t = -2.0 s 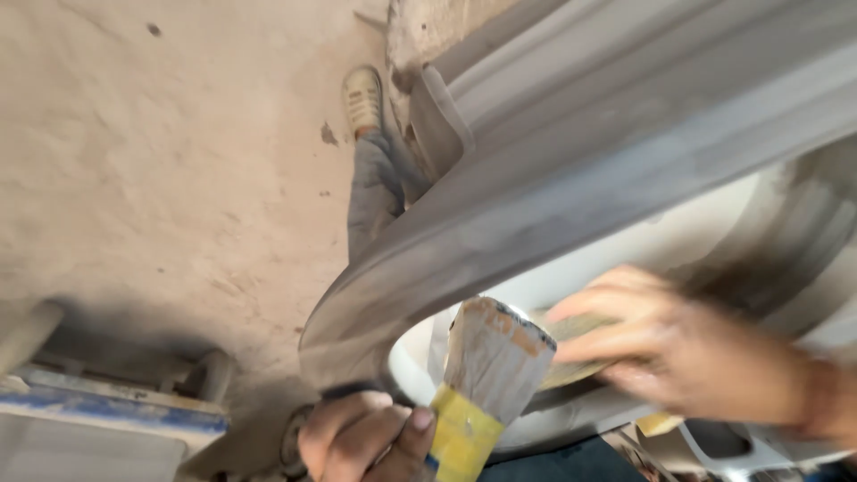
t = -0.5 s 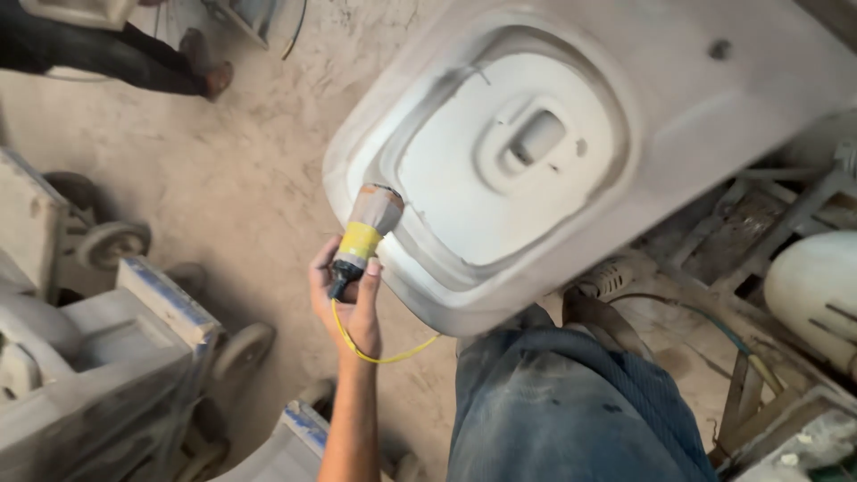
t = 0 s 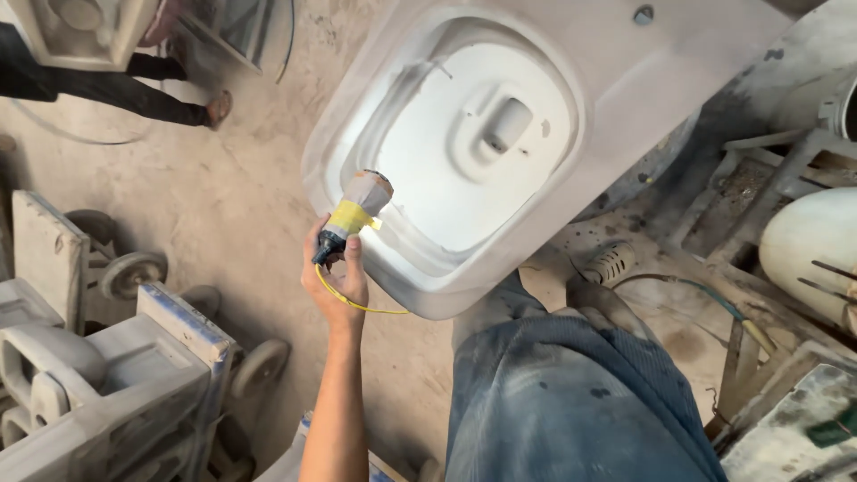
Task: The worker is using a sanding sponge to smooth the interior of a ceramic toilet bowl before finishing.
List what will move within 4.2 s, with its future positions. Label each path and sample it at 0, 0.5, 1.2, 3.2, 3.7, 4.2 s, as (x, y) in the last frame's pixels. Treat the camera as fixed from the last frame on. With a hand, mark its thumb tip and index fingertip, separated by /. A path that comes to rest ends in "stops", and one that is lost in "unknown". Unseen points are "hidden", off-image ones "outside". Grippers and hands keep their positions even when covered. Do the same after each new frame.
flashlight with yellow tape: (352, 214) (356, 199) (347, 209) hidden (434, 267) (397, 221)
yellow sanding sponge: hidden hidden (388, 197) (539, 194) (521, 164) (537, 186)
grey ceramic toilet: (489, 141) (456, 144) (399, 146) hidden (513, 158) (468, 135)
left hand: (360, 236)/(334, 220) (349, 219)/(334, 203) (343, 234)/(327, 217) unknown

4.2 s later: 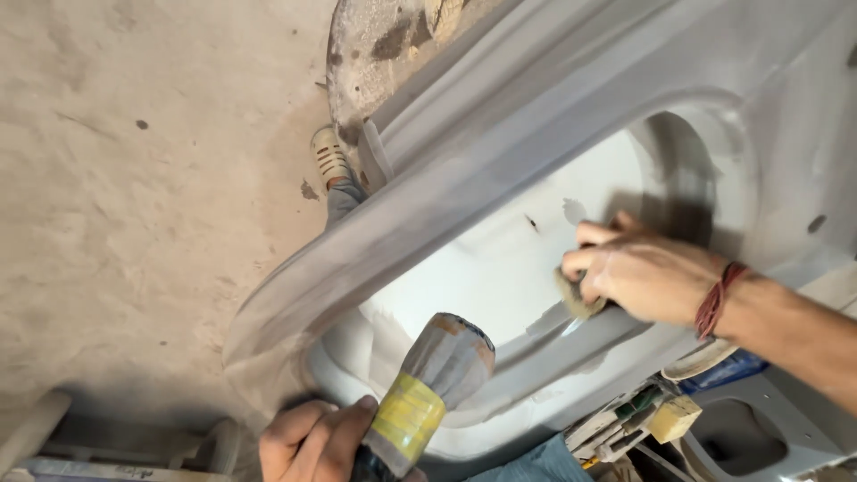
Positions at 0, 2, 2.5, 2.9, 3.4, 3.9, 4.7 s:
flashlight with yellow tape: (419, 399) (407, 377) (355, 351) (373, 338) (365, 330) (345, 346) (341, 325)
yellow sanding sponge: (578, 292) (843, 436) (422, 281) (559, 109) (555, 203) (468, 240) (430, 249)
grey ceramic toilet: (549, 248) (562, 228) (547, 196) (521, 160) (561, 175) (523, 165) (549, 167)
left hand: (403, 434)/(360, 411) (409, 429)/(371, 391) (356, 393)/(301, 359) (367, 392)/(308, 347) (371, 387)/(311, 348) (342, 395)/(288, 354) (349, 391)/(280, 338)
right hand: (612, 287)/(588, 312) (786, 451)/(826, 402) (426, 261)/(418, 256) (528, 187)/(528, 186) (591, 198)/(567, 121) (467, 234)/(460, 237) (433, 274)/(429, 218)

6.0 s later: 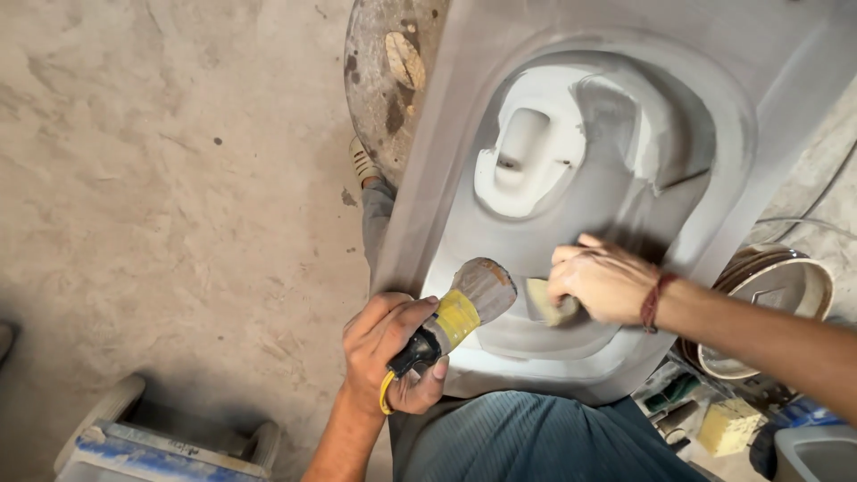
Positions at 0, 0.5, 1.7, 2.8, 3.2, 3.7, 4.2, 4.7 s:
flashlight with yellow tape: (458, 313) (454, 309) (506, 339) (528, 281) (401, 337) (453, 249) (529, 256) (512, 252)
yellow sanding sponge: (552, 300) (568, 301) (708, 299) (823, 401) (591, 189) (497, 220) (660, 277) (493, 251)
grey ceramic toilet: (576, 181) (570, 177) (563, 186) (589, 260) (556, 283) (602, 265) (637, 266) (622, 267)
left hand: (446, 351)/(430, 302) (443, 349)/(430, 299) (497, 384)/(475, 326) (494, 332)/(512, 246) (392, 396)/(376, 326) (437, 282)/(430, 250) (513, 305)/(519, 248) (497, 296)/(500, 237)
right hand: (575, 292)/(555, 295) (589, 290)/(572, 293) (715, 304)/(733, 276) (788, 415)/(794, 391) (578, 194)/(603, 206) (501, 205)/(511, 186) (678, 285)/(677, 228) (496, 253)/(491, 240)

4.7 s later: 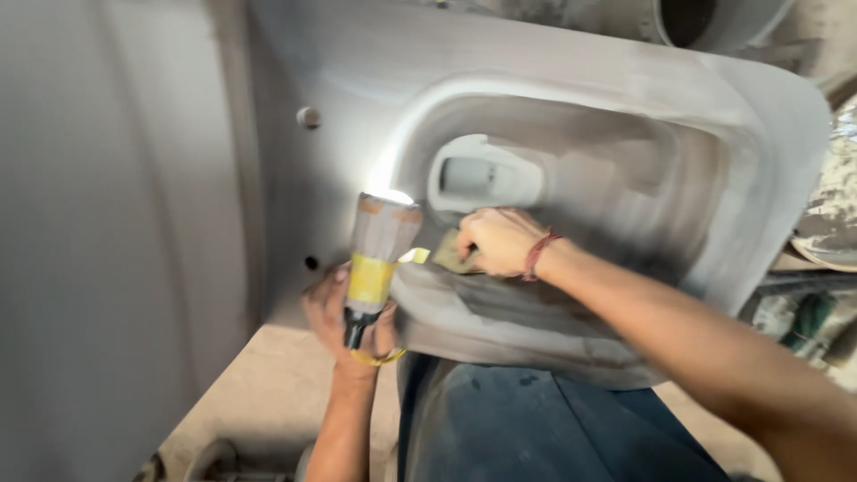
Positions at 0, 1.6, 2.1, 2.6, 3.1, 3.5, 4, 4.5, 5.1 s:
flashlight with yellow tape: (375, 268) (387, 251) (369, 242) (352, 255) (338, 275) (346, 281) (340, 287) (328, 284) (320, 281)
yellow sanding sponge: (457, 252) (844, 143) (822, 176) (782, 236) (404, 248) (432, 200) (412, 186) (414, 213) (415, 209)
grey ceramic toilet: (529, 208) (496, 200) stops
left hand: (393, 297)/(343, 270) (397, 290)/(359, 255) (381, 272)/(338, 243) (367, 286)/(321, 260) (351, 295)/(302, 276) (362, 304)/(315, 274) (358, 316)/(306, 291) (348, 316)/(298, 288) (337, 312)/(291, 281)
right hand: (458, 251)/(451, 244) (843, 145)/outside unknown

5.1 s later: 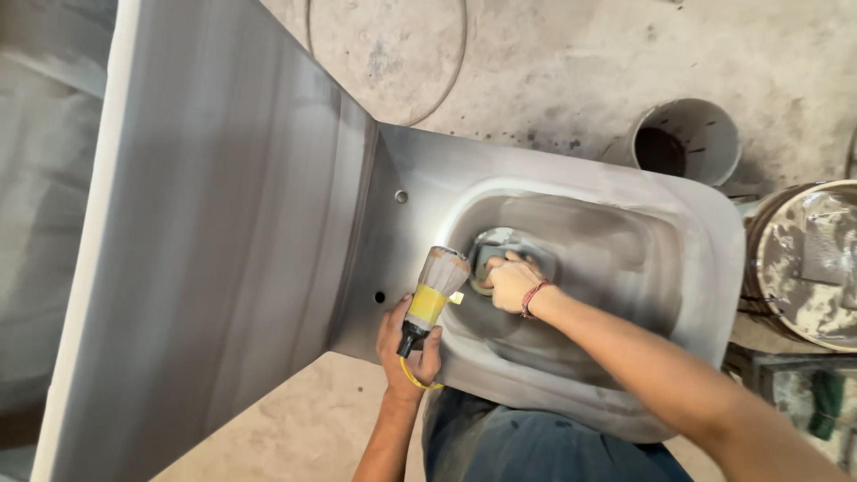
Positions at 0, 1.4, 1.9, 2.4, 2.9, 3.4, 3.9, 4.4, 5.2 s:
flashlight with yellow tape: (430, 300) (420, 299) (436, 295) (442, 286) (430, 290) (436, 306) (436, 290) (466, 294) (493, 292)
yellow sanding sponge: (485, 274) (513, 247) (529, 269) (503, 275) (495, 274) (503, 272) (509, 270) (741, 270) (783, 247)
grey ceramic toilet: (536, 274) (536, 274) (518, 260) (535, 261) (526, 265) (529, 270) (527, 273) (522, 259) (536, 255)
left hand: (439, 327)/(409, 297) (432, 323)/(399, 292) (444, 319)/(412, 287) (447, 319)/(418, 286) (437, 320)/(411, 289) (443, 331)/(414, 300) (442, 317)/(418, 282) (462, 321)/(452, 285) (487, 316)/(485, 283)
right hand: (492, 286)/(480, 279) (521, 260)/(509, 246) (533, 268)/(517, 247) (522, 281)/(499, 280) (520, 288)/(500, 289) (510, 276)/(502, 274) (513, 275)/(506, 266) (724, 269)/(716, 242) (777, 251)/(800, 243)

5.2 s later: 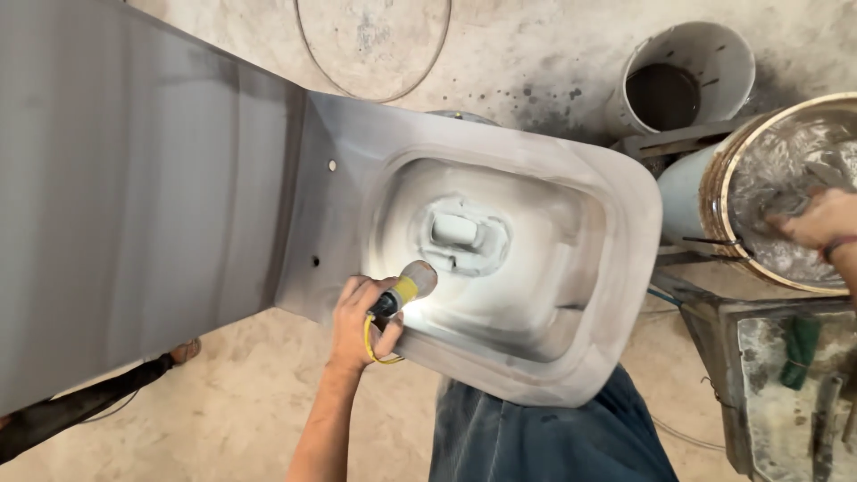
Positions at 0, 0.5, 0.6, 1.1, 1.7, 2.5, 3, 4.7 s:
flashlight with yellow tape: (404, 288) (371, 283) (361, 294) (367, 312) (322, 307) (309, 288) (334, 275) (410, 255)
yellow sanding sponge: (783, 214) (670, 267) (637, 283) (415, 241) (422, 252) (433, 238) (441, 228) hidden
grey ceramic toilet: (469, 244) (460, 245) (458, 253) (471, 279) (461, 272) (465, 271) (440, 242) (437, 235)
green scouring pad: (799, 351) (799, 351) (799, 351) (799, 351) (799, 351) (799, 351) (799, 351) (811, 168)
left hand: (398, 312)/(395, 279) (365, 312)/(358, 275) (358, 322)/(349, 284) (356, 326)/(347, 313) (318, 332)/(305, 296) (311, 314)/(292, 283) (339, 302)/(326, 270) (403, 281)/(399, 246)
right hand: (775, 219)/(805, 208) (697, 360)/(694, 319) (596, 329)/(592, 287) (415, 262)/(419, 266) (430, 238)/(425, 236) (409, 244)/(415, 250) (486, 231)/(482, 220) (805, 213)/(767, 185)

